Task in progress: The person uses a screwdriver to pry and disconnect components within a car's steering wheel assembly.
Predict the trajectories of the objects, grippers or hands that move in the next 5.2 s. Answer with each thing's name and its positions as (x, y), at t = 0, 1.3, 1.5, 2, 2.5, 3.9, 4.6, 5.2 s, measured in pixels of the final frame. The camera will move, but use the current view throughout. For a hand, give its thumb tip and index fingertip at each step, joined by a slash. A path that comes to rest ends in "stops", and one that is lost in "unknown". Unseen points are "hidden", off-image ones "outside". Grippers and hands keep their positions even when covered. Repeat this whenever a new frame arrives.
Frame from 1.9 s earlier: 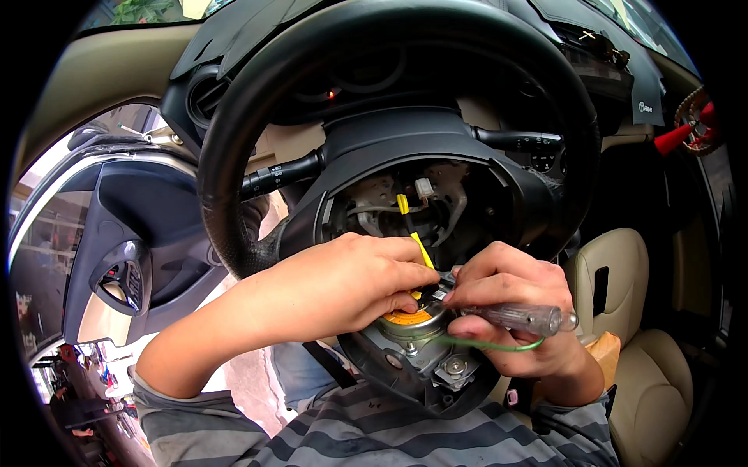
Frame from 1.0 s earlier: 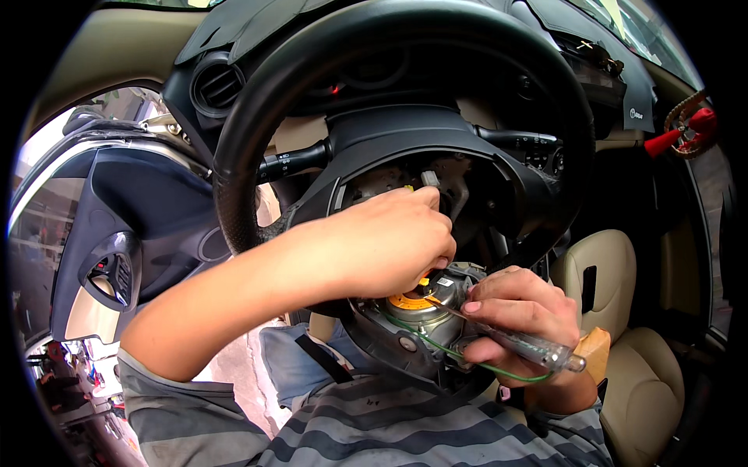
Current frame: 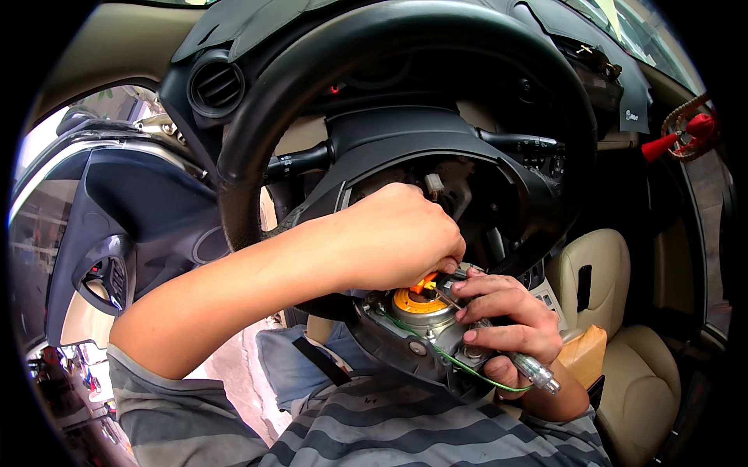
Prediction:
clear-handled tester screwdriver with green wire: (514, 356) (193, 341) (231, 358) hidden hidden hidden hidden hidden
steering wheel airbag module: (423, 330) (442, 328) (437, 327) (412, 333) (386, 331) (402, 331) stops
left hand: (441, 270)/(432, 262) (145, 350)/(155, 321) (225, 349)/(232, 314) (371, 341)/(355, 311) (352, 344)/(322, 303) (355, 340)/(334, 305) (363, 348)/(336, 306) (355, 340)/(334, 306)
right hand: (481, 369)/(469, 333) (526, 292)/(528, 269) (501, 285)/(494, 270) (469, 270)/(457, 236) (443, 202)/(443, 184) (441, 240)/(457, 240) (438, 198)/(437, 223) (439, 186)/(431, 218)

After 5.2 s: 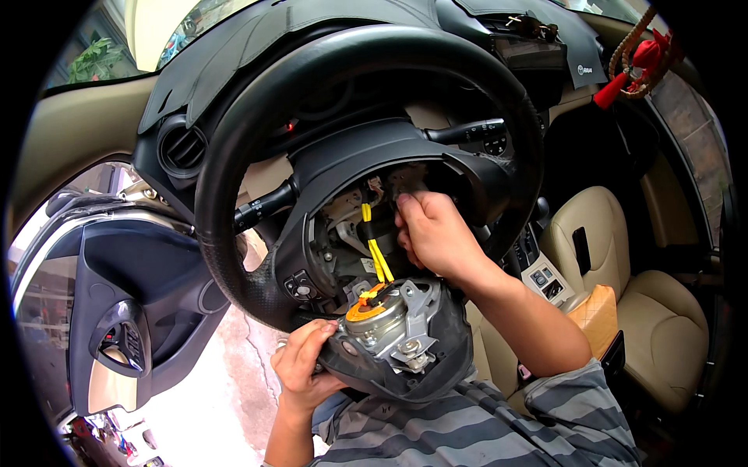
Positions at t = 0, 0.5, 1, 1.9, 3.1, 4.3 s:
clear-handled tester screwdriver with green wire: hidden hidden (281, 343) hidden hidden (323, 378)
steering wheel airbag module: (395, 335) (397, 334) (397, 338) (402, 337) (414, 333) (411, 335)
black horn wire with metal terminal: (400, 196) (399, 193) (412, 214) (408, 223) stops
left hand: (355, 354)/(327, 326) (359, 356)/(328, 326) (366, 361)/(331, 326) (366, 358)/(339, 332) (374, 354)/(354, 330) (373, 381)/(307, 345)
right hand: (398, 195)/(398, 226) (396, 194)/(396, 224) (413, 241)/(414, 241) (440, 341)/(382, 269) (450, 338)/(392, 264) (502, 304)/(490, 274)

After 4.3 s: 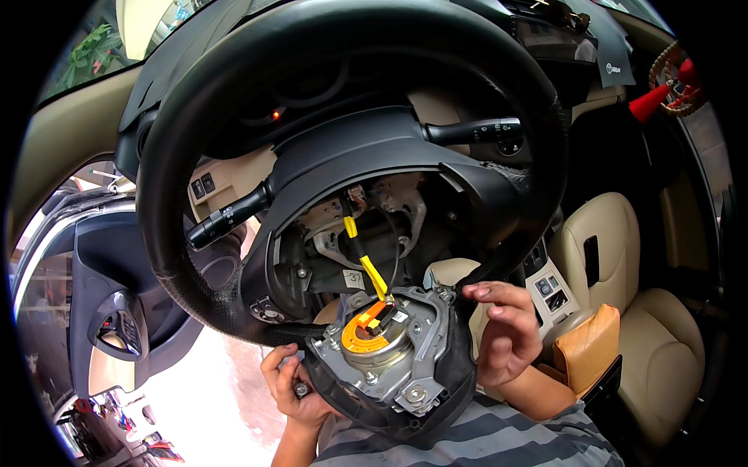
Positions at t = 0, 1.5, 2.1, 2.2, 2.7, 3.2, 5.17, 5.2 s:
clear-handled tester screwdriver with green wire: (302, 389) (503, 306) (527, 396) (507, 378) (578, 352) (522, 356) (532, 333) (532, 336)
steering wheel airbag module: (392, 360) (397, 356) (369, 366) (374, 357) (363, 368) (350, 369) (369, 368) (368, 369)
left hand: (353, 393)/(287, 355) (410, 432)/(368, 387) (316, 432)/(299, 377) (389, 422)/(337, 365) (393, 422)/(338, 385) (398, 431)/(356, 400) (426, 458)/(375, 422) (425, 458)/(375, 422)
right hand: (494, 344)/(486, 308) (482, 322)/(483, 299) (496, 417)/(488, 381) (491, 412)/(475, 372) (619, 355)/(526, 333) (451, 371)/(460, 345) (475, 376)/(474, 350) (473, 382)/(473, 353)

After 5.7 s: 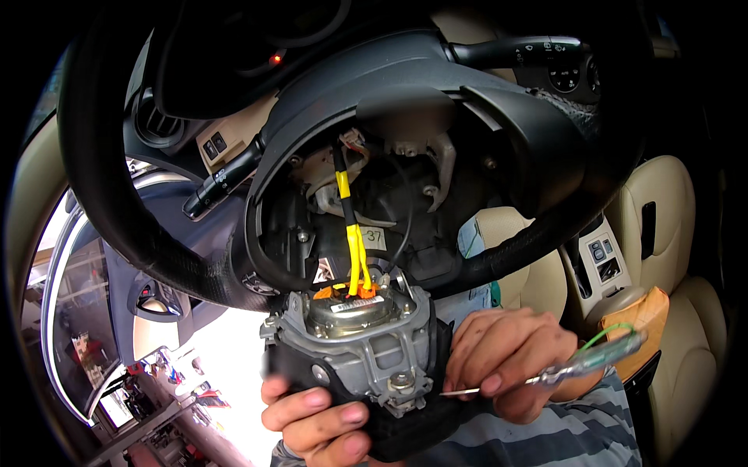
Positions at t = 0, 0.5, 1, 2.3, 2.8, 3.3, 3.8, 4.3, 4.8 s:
clear-handled tester screwdriver with green wire: (570, 369) (554, 409) (598, 375) (564, 370) (533, 357) outside outside (570, 402) (570, 393)
steering wheel airbag module: (368, 360) (366, 362) (402, 332) (411, 349) (403, 354) (368, 363) (367, 349) stops
left hand: outside/(345, 447) (346, 378)/(279, 339) (394, 340)/(329, 290) (384, 405)/(376, 422) (382, 413)/(361, 410) (327, 399)/(289, 369) (384, 413)/(327, 386) (371, 391)/(306, 381) (367, 417)/(314, 388)
right hand: (482, 429)/(484, 393) (497, 415)/(503, 391) (586, 347)/(571, 328) (556, 332)/(556, 295) (516, 314)/(516, 272) outside/(464, 450) outside/(458, 432) (470, 450)/(485, 379) (484, 449)/(486, 379)

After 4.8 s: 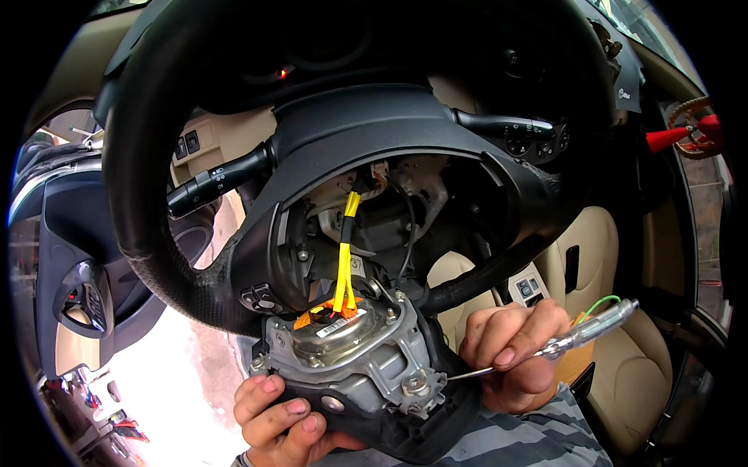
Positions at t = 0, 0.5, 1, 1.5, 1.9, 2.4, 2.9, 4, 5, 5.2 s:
clear-handled tester screwdriver with green wire: (570, 337) (474, 295) (542, 272) (486, 333) (453, 327) (433, 327) (538, 267) (520, 275) (494, 240) (411, 196)
black horn wire with metal terminal: (413, 224) (411, 221) (433, 228) (420, 221) (393, 226) (373, 231) (388, 227) (388, 227) (451, 193) (437, 182)
left hand: (365, 434)/(318, 409) (315, 405)/(298, 409) (365, 433)/(318, 419) (317, 425)/(281, 419) (371, 430)/(328, 416) (379, 430)/(333, 412) (382, 436)/(339, 412) (371, 433)/(337, 416) stops
right hand: (526, 398)/(504, 353) (416, 293)/(399, 270) (455, 309)/(441, 299) (398, 319)/(379, 298) (400, 308)/(384, 295) (419, 305)/(374, 316) (445, 290)/(402, 268) (408, 308)/(424, 313) (433, 234)/(445, 217) (431, 221)/(433, 208)

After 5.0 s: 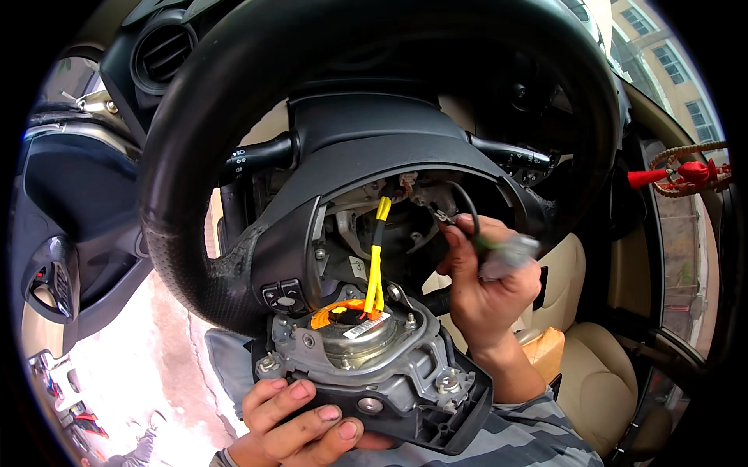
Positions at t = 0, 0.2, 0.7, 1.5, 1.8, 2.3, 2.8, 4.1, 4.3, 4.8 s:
clear-handled tester screwdriver with green wire: (497, 253) (422, 206) (427, 207) (444, 226) hidden hidden hidden (511, 303) (500, 300) (485, 343)
steering wheel airbag module: (376, 371) (374, 368) (377, 366) (378, 358) (405, 352) (380, 376) stops
black horn wire with metal terminal: (470, 208) (455, 197) (456, 194) (431, 243) hidden hidden hidden (431, 242) (434, 243) (425, 234)
left hand: (381, 437)/(358, 419) (381, 434)/(359, 416) (385, 432)/(361, 414) (380, 426)/(350, 408) (423, 437)/(390, 361) outside/(193, 448) (513, 242)/(506, 228) (405, 286)/(394, 274) (417, 293)/(412, 279) (399, 298)/(406, 289)
right hand: (441, 243)/(456, 229) (437, 231)/(444, 220) (442, 228)/(442, 216) (410, 279)/(409, 277) (505, 234)/(482, 232) (491, 212)/(467, 237) (515, 194)/(505, 209) (460, 303)/(467, 264) (438, 302)/(438, 279) (415, 300)/(428, 286)

